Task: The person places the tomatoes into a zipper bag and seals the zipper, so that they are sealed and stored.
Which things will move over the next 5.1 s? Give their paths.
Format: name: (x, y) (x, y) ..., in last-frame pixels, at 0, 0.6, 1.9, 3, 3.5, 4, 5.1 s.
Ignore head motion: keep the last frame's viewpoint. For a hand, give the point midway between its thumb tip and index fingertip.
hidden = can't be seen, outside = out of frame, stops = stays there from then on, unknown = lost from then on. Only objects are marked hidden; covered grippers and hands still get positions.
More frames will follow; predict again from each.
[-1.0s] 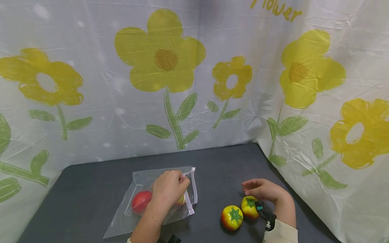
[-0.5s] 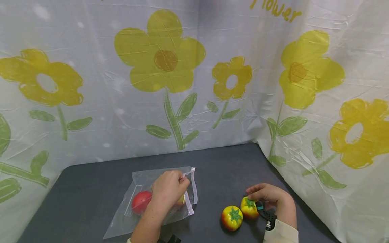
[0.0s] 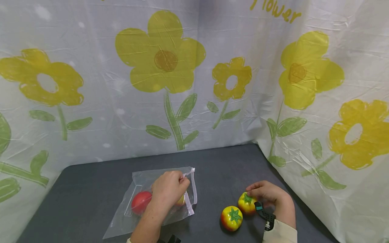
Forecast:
yellow-red tomato: (248, 203) (235, 185) (196, 194) (176, 207) (173, 210) (174, 203) (174, 203)
right hand: (243, 192) (232, 176) (191, 186) (178, 197) (175, 199) (180, 195) (213, 194)

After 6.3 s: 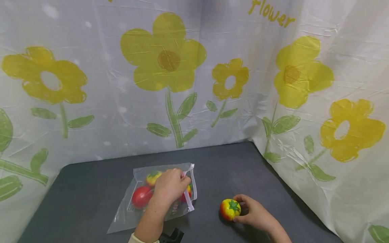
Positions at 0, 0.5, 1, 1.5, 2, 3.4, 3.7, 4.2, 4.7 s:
yellow-red tomato: (230, 210) (227, 209) (213, 198) (199, 192) (190, 192) (174, 201) stops
left hand: (180, 183) (179, 184) (179, 184) (181, 183) (181, 183) (178, 182) (178, 182) (180, 183) (182, 193)
right hand: (229, 209) (226, 208) (211, 197) (198, 192) (188, 192) (177, 197) (184, 189) (193, 166) (190, 170)

